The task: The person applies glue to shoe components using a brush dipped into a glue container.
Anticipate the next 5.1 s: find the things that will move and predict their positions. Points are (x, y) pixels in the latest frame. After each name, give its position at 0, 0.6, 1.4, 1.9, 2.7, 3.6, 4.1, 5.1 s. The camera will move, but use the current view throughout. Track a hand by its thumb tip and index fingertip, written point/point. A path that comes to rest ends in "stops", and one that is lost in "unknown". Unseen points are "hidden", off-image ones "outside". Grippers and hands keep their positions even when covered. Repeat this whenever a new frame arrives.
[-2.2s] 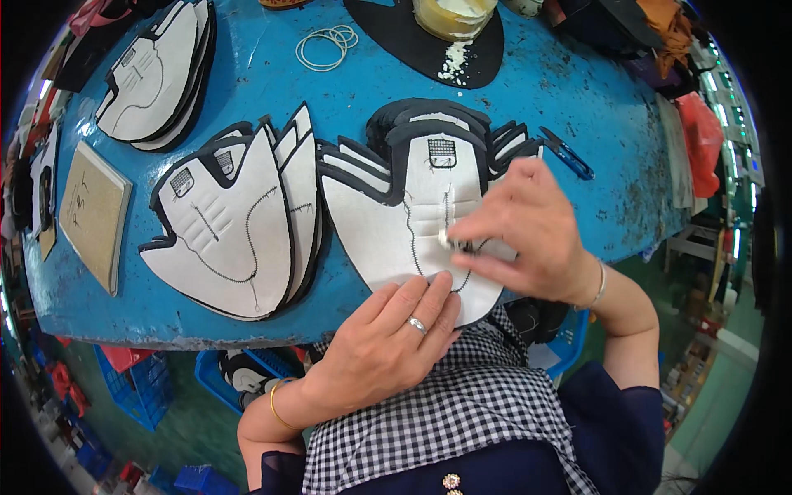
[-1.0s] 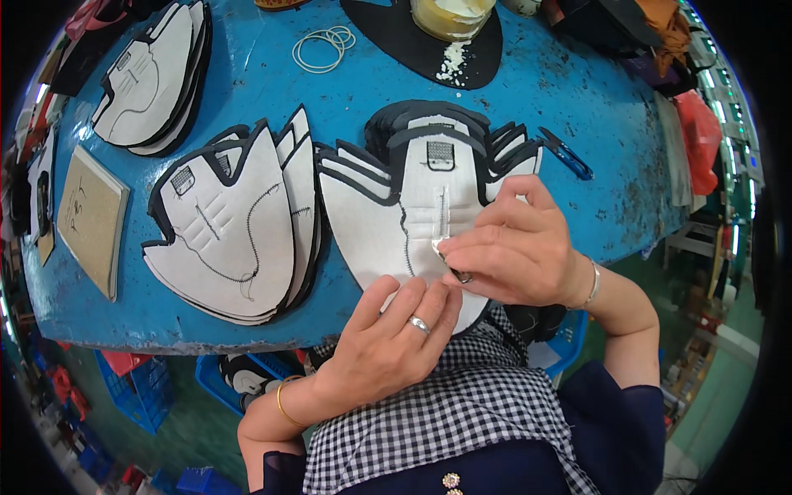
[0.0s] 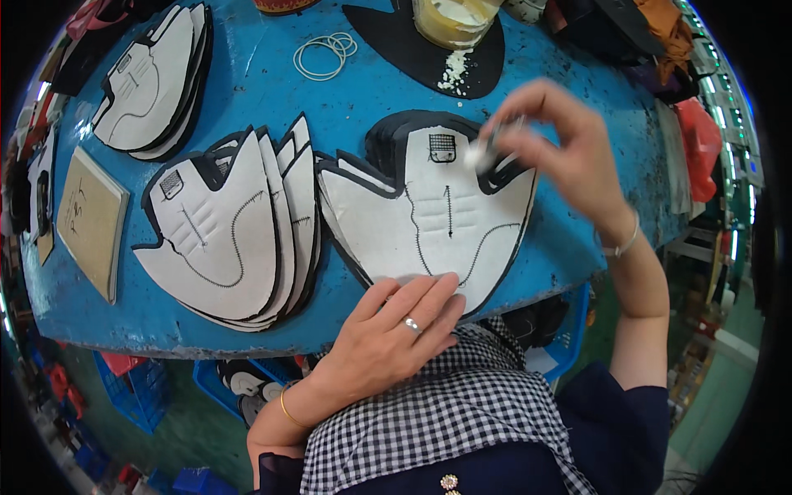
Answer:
metal clip glue brush with white tip: (491, 148) (466, 240) (466, 204) (476, 231) (492, 6) (461, 210) (500, 191) (498, 28)
white shoe upper with black trim: hidden hidden (433, 218) (433, 218) (242, 310) (246, 252) hidden hidden
white shoe upper with black trim: hidden hidden hidden hidden (457, 226) (457, 226) (249, 249) (238, 232)
white shoe upper with black trim: hidden hidden hidden hidden hidden hidden (440, 224) (411, 252)
left hand: (443, 340)/(455, 305) (443, 315)/(460, 289) (433, 335)/(453, 294) (451, 317)/(465, 289) (179, 388)/(169, 401) (442, 320)/(460, 288) (286, 332)/(279, 308) (390, 346)/(430, 326)
right hand: (497, 141)/(497, 123) (471, 245)/(472, 223) (467, 211)/(472, 190) (480, 234)/(483, 212) (497, 11)/(503, 7) (461, 220)/(468, 196) (500, 200)/(507, 175) (498, 28)/(504, 22)

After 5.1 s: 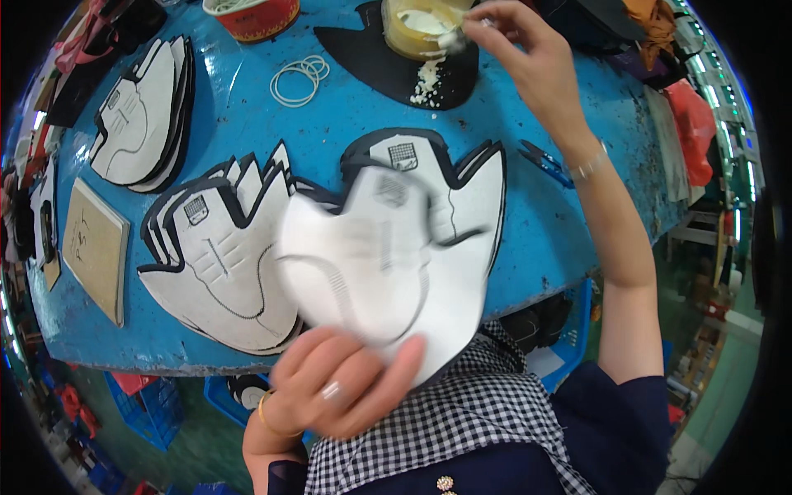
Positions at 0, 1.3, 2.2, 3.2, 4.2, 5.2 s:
metal clip glue brush with white tip: (463, 35) (429, 204) (418, 210) (451, 13) (436, 232) (433, 236)
white shoe upper with black trim: (381, 275) (215, 265) hidden hidden hidden hidden
white shoe upper with black trim: hidden hidden (394, 239) (328, 335) (229, 266) hidden
left hand: (374, 362)/(409, 342) (428, 319)/(438, 291) (430, 332)/(439, 299) (264, 392)/(251, 396) (432, 332)/(444, 298) (378, 348)/(375, 311)
right hand: (462, 35)/(469, 27) (431, 217)/(434, 191) (421, 218)/(422, 192) (449, 16)/(459, 6) (440, 238)/(444, 213) (438, 243)/(435, 220)

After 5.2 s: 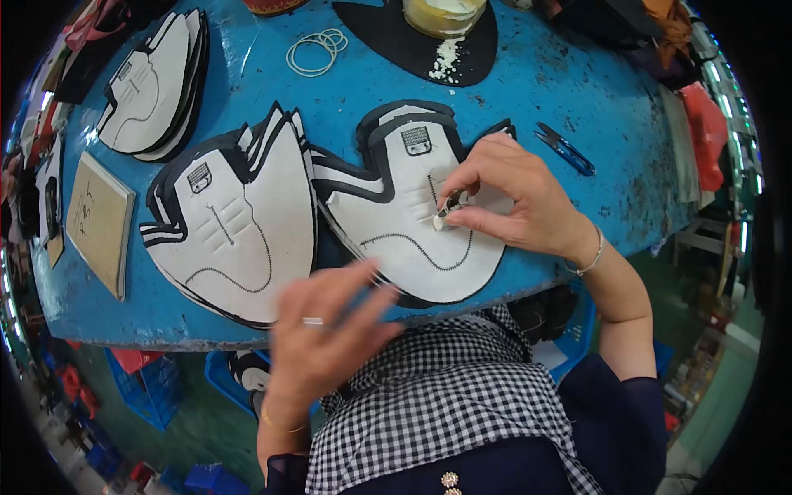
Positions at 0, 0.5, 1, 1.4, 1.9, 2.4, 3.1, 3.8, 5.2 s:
metal clip glue brush with white tip: (449, 208) (453, 225) outside (485, 24) (427, 138) (497, 86) (485, 25) (445, 208) (431, 187)
white shoe upper with black trim: (418, 220) (418, 220) (278, 277) (219, 223) (219, 223) (219, 223) hidden hidden hidden
white shoe upper with black trim: hidden hidden (423, 203) (423, 203) (423, 203) (415, 239) (206, 222) (206, 222) hidden
left hand: (386, 324)/(386, 283) (439, 304)/(458, 272) (295, 361)/(315, 360) (389, 330)/(391, 304) (428, 298)/(443, 266) (407, 319)/(438, 294) (398, 323)/(405, 292) (432, 293)/(449, 265) (433, 309)/(443, 273)
right hand: (454, 215)/(452, 192) (454, 232)/(454, 211) outside (487, 29)/(487, 22) (429, 160)/(433, 133) (497, 83)/(493, 69) (488, 27)/(486, 21) (447, 220)/(450, 198) (431, 196)/(434, 175)

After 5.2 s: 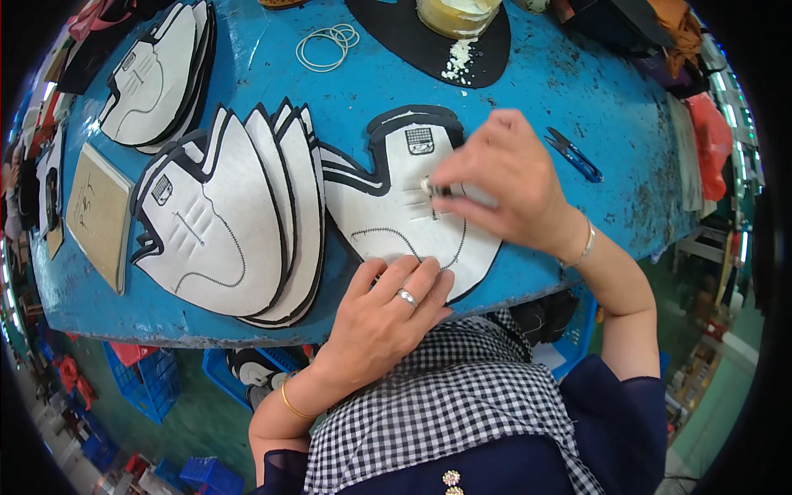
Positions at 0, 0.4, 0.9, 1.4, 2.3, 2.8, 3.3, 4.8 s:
metal clip glue brush with white tip: (441, 189) (483, 40) outside (436, 177) (479, 166) (428, 161) (477, 22) (453, 197)
white shoe upper with black trim: (415, 217) (422, 218) (207, 209) (207, 213) hidden hidden hidden hidden
white shoe upper with black trim: hidden hidden (414, 208) (414, 208) (221, 239) (229, 228) (229, 228) hidden
white shoe upper with black trim: hidden hidden hidden hidden (418, 218) (418, 218) (425, 234) (199, 220)
left hand: (437, 312)/(449, 276) (426, 287)/(449, 256) (293, 310)/(271, 274) (443, 301)/(450, 267) (285, 333)/(261, 316) (439, 312)/(449, 277) (426, 319)/(459, 293) (420, 294)/(442, 265)
right hand: (440, 198)/(444, 177) (488, 46)/(493, 33) outside (435, 187)/(434, 164) (481, 168)/(482, 148) (429, 177)/(432, 154) (483, 26)/(492, 15) (466, 205)/(472, 184)

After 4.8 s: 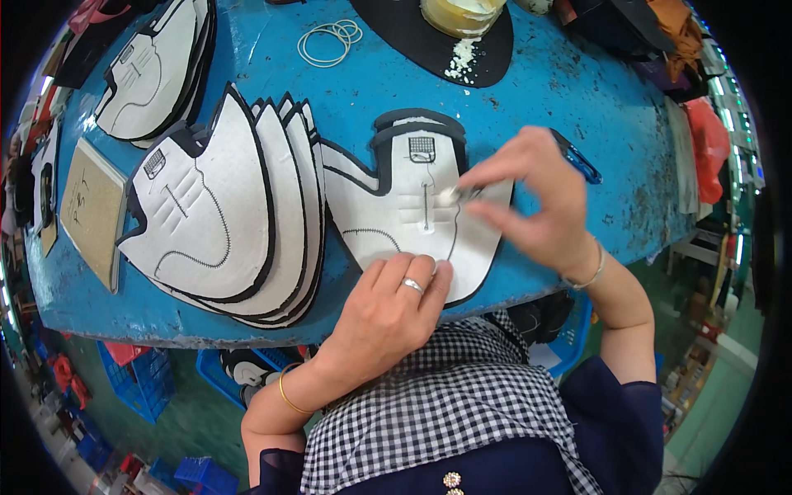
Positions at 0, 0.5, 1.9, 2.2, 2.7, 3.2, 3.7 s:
metal clip glue brush with white tip: (459, 196) (521, 146) (492, 3) outside (435, 192) (432, 216) (490, 20)
white shoe upper with black trim: (417, 223) (426, 258) (229, 220) hidden hidden hidden hidden
white shoe upper with black trim: hidden (420, 154) (446, 266) (214, 225) (210, 217) stops
white shoe upper with black trim: hidden (410, 211) (410, 211) (410, 211) (410, 211) (410, 211) (431, 290)
left hand: (423, 293)/(445, 265) (404, 320)/(440, 291) (434, 344)/(475, 327) (267, 335)/(236, 333) (409, 308)/(416, 280) (395, 297)/(413, 269) (413, 334)/(467, 352)
right hand: (472, 205)/(478, 183) (527, 144)/(529, 131) (503, 5)/(505, 1) outside (440, 192)/(445, 168) (434, 215)/(437, 197) (509, 40)/(511, 37)

